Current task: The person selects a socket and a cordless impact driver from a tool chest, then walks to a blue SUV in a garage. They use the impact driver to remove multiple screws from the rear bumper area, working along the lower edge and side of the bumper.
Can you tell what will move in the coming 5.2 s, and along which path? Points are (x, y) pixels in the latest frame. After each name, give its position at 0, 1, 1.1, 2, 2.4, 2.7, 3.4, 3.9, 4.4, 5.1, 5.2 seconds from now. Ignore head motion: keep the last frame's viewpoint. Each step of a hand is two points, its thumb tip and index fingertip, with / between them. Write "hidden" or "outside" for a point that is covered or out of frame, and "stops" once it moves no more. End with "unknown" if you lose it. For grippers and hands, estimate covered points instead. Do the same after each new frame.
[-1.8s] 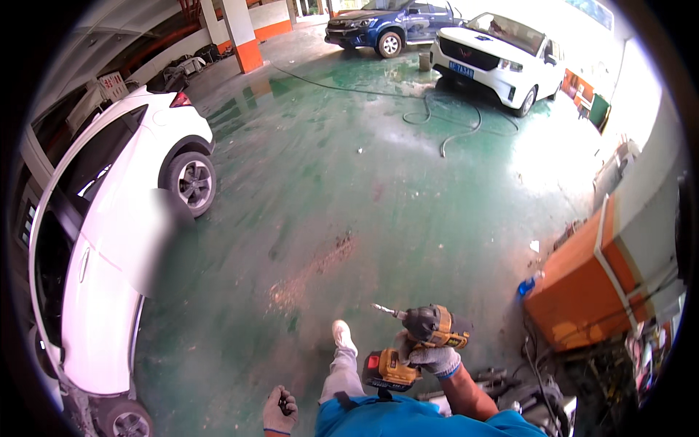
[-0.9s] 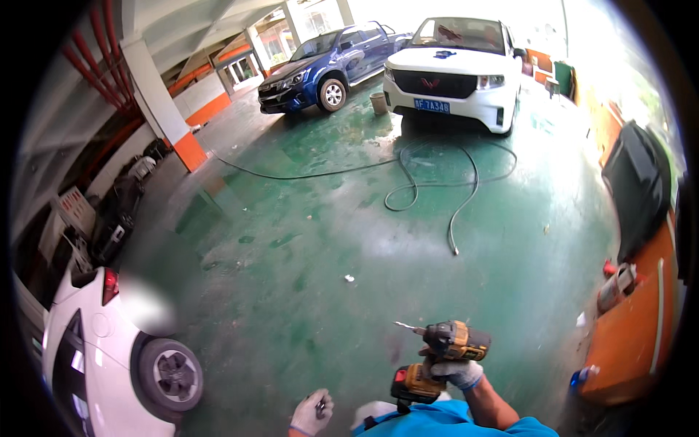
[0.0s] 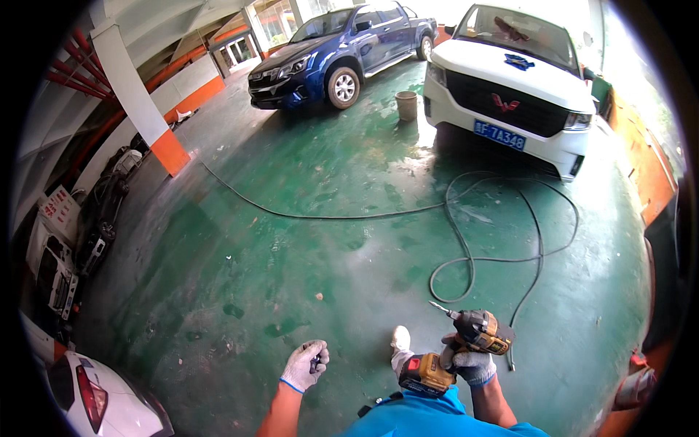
yellow and black cordless impact driver: (478, 334) (371, 115) (375, 106) (371, 66) (375, 60) (380, 55) (390, 46) (399, 42) (416, 41) (433, 32) (434, 31)
silver socket bit: (316, 362) (306, 145) hidden hidden hidden hidden hidden hidden hidden hidden hidden
dark metal socket adapter: (313, 366) (305, 147) (322, 134) (347, 77) (354, 63) (362, 52) (381, 44) (391, 41) (408, 38) (426, 30) (427, 29)
small metal screw: hidden hidden hidden hidden (352, 60) (365, 51) (383, 43) (393, 40) (409, 37) (428, 29) (428, 28)
left hand: (318, 351)/(322, 352) (308, 138)/(310, 140) (326, 127)/(328, 129) (329, 119)/(329, 119) (355, 60)/(357, 62) (362, 50)/(364, 51) (382, 42)/(383, 43) (392, 39)/(393, 40) (409, 36)/(410, 37) (427, 29)/(427, 29) (427, 28)/(428, 28)
right hand: (458, 366)/(447, 342) (359, 123)/(360, 118) (363, 112)/(364, 110) (363, 69)/(365, 69) (367, 63)/(369, 61) (374, 57)/(375, 56) (386, 47)/(388, 47) (399, 42)/(399, 42) (414, 41)/(414, 42) (431, 32)/(431, 32) (433, 31)/(432, 31)

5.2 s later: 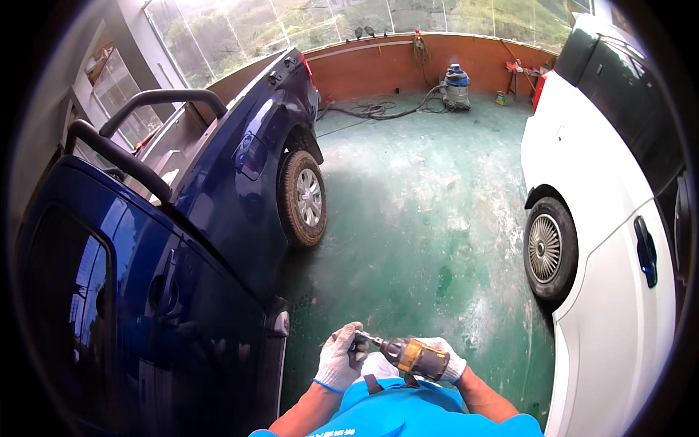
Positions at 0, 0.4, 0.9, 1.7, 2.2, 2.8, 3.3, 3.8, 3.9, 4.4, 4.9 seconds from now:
yellow and black cordless impact driver: (415, 357) (415, 212) (421, 135) (373, 71) (350, 59) (310, 55) (277, 65) (256, 86) (255, 88) (251, 102) (251, 106)
dark metal socket adapter: (354, 353) (373, 204) (386, 123) (354, 73) (337, 61) hidden hidden hidden hidden (267, 115) (264, 110)
small metal screw: (358, 332) (372, 188) (390, 115) (353, 70) (335, 59) (301, 58) (271, 72) (259, 89) (258, 92) (248, 107) (247, 111)
left hand: (351, 325)/(358, 327) (366, 184)/(373, 186) (385, 112)/(388, 116) (350, 69)/(353, 70) (333, 58)/(334, 60) (302, 58)/(300, 59) (282, 90)/(282, 92) (277, 109)/(277, 111) (275, 112)/(274, 114) (269, 116)/(265, 117) (263, 108)/(262, 108)
right hand: (407, 362)/(399, 349) (407, 217)/(400, 209) (412, 138)/(409, 136) (370, 72)/(366, 73) (349, 58)/(346, 62) (313, 57)/(308, 59) (281, 64)/(278, 69) (262, 85)/(259, 86) (260, 89)/(257, 89) (256, 100)/(255, 104) (255, 106)/(253, 110)

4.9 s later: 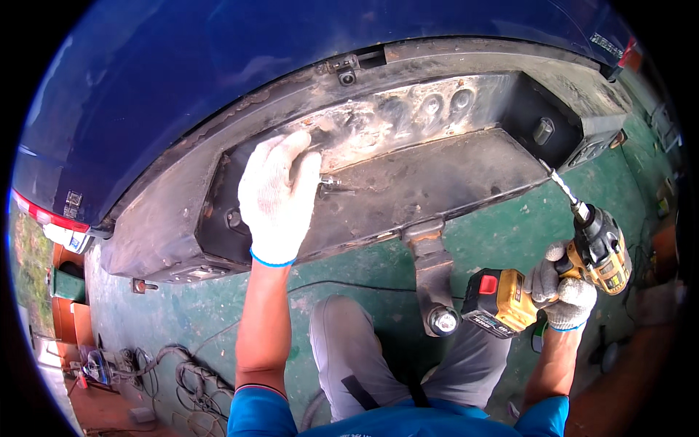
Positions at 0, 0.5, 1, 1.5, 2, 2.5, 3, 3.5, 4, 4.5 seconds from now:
yellow and black cordless impact driver: (592, 258) (593, 193) (533, 139) (447, 133) (425, 117) (420, 115) (407, 121) (399, 126) (396, 130) (398, 133)
small metal screw: (545, 166) (456, 78) (396, 58) (352, 65) hidden hidden hidden hidden hidden hidden
left hand: (310, 157)/(302, 138) (354, 85)/(327, 65) (348, 80)/(338, 67) (347, 78)/(340, 68) (352, 80)/(340, 67) (349, 83)/(339, 67) stops
right hand: (566, 291)/(551, 247) (542, 236)/(549, 198) (502, 189)/(510, 147) (448, 140)/(446, 111) (427, 132)/(428, 100) (420, 129)/(425, 99) (411, 135)/(423, 108) (402, 143)/(420, 106) (396, 145)/(421, 115) (403, 147)/(419, 105)

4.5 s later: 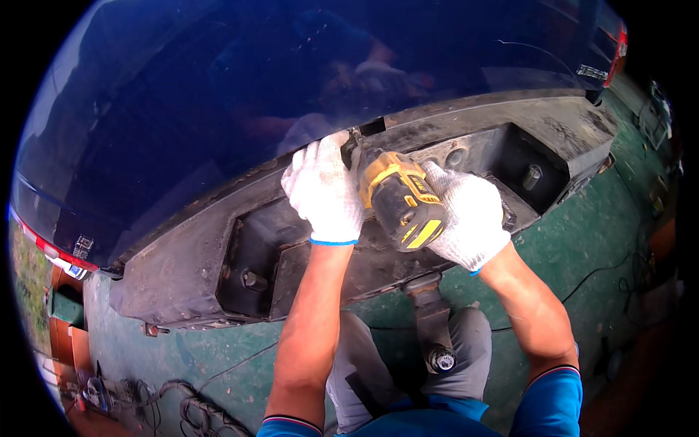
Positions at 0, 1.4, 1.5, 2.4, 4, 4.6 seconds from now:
yellow and black cordless impact driver: (401, 201) (414, 196) (423, 199) (421, 217) (423, 207) (416, 215)
right hand: (405, 214)/(419, 174) (416, 212)/(416, 169) (420, 214)/(419, 173) (423, 206)/(432, 184) (416, 211)/(424, 169) (415, 235)/(414, 192)

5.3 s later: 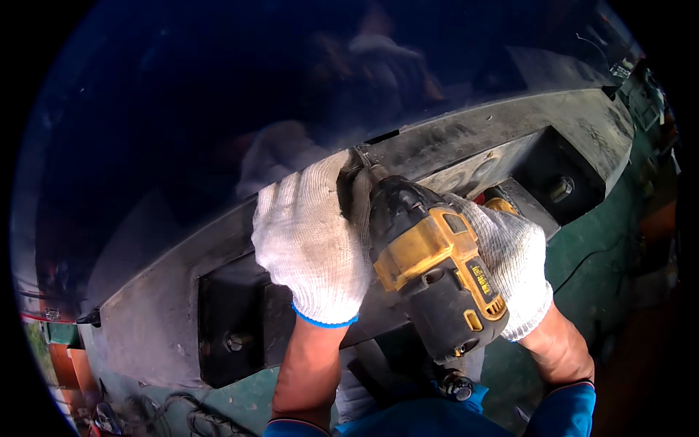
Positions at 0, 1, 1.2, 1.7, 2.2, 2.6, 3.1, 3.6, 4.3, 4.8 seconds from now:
yellow and black cordless impact driver: (437, 265) (420, 257) (417, 254) (449, 236) (512, 323) (518, 333) (521, 336) (507, 344) (514, 350) (513, 356)
dark metal socket adapter: hidden hidden hidden (343, 293) (343, 293) (343, 293) (372, 280) (372, 254) stops
left hand: (352, 176)/(344, 156) (342, 174)/(331, 153) (342, 176)/(332, 154) (336, 198)/(307, 166) (309, 285)/(303, 266) (289, 285)/(290, 267) (342, 302)/(338, 284) (313, 260)/(306, 258) (306, 265)/(297, 262) (309, 272)/(301, 267)
right hand: (434, 261)/(443, 217) (433, 257)/(442, 211) (431, 260)/(442, 206) (450, 256)/(451, 203) (498, 345)/(509, 295) (503, 361)/(516, 314) (513, 349)/(515, 326) (495, 360)/(501, 333) (498, 377)/(505, 333) (502, 378)/(506, 348)

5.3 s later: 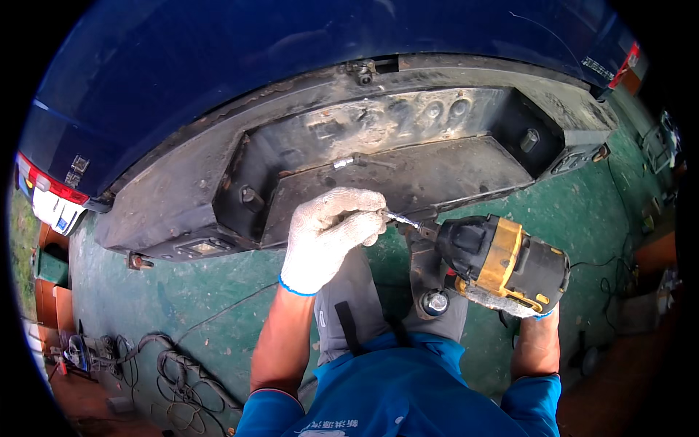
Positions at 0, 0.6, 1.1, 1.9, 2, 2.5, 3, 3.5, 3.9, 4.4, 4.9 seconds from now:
yellow and black cordless impact driver: (500, 260) (485, 281) (520, 249) (508, 253) (507, 249) (476, 196) (400, 151) (385, 141) (371, 143) (359, 148) (351, 150)
small metal screw: (388, 214) (386, 226) (415, 136) (400, 143) (401, 140) (376, 96) (348, 71) hidden hidden hidden hidden
left hand: (374, 222)/(378, 202) (373, 219)/(382, 215) (398, 155)/(410, 147) (331, 87)/(343, 67) (331, 86)/(342, 65) (330, 85)/(344, 65) (323, 82)/(345, 63) (322, 85)/(346, 63) (323, 85)/(343, 64) (326, 90)/(345, 68) (320, 88)/(341, 63)
right hand: (525, 249)/(497, 240) (478, 286)/(473, 256) (485, 257)/(481, 221) (488, 257)/(486, 233) (489, 250)/(487, 224) (472, 217)/(469, 174) (397, 172)/(413, 122) (380, 156)/(402, 117) (382, 150)/(400, 121) (379, 159)/(394, 113) (382, 159)/(397, 124)

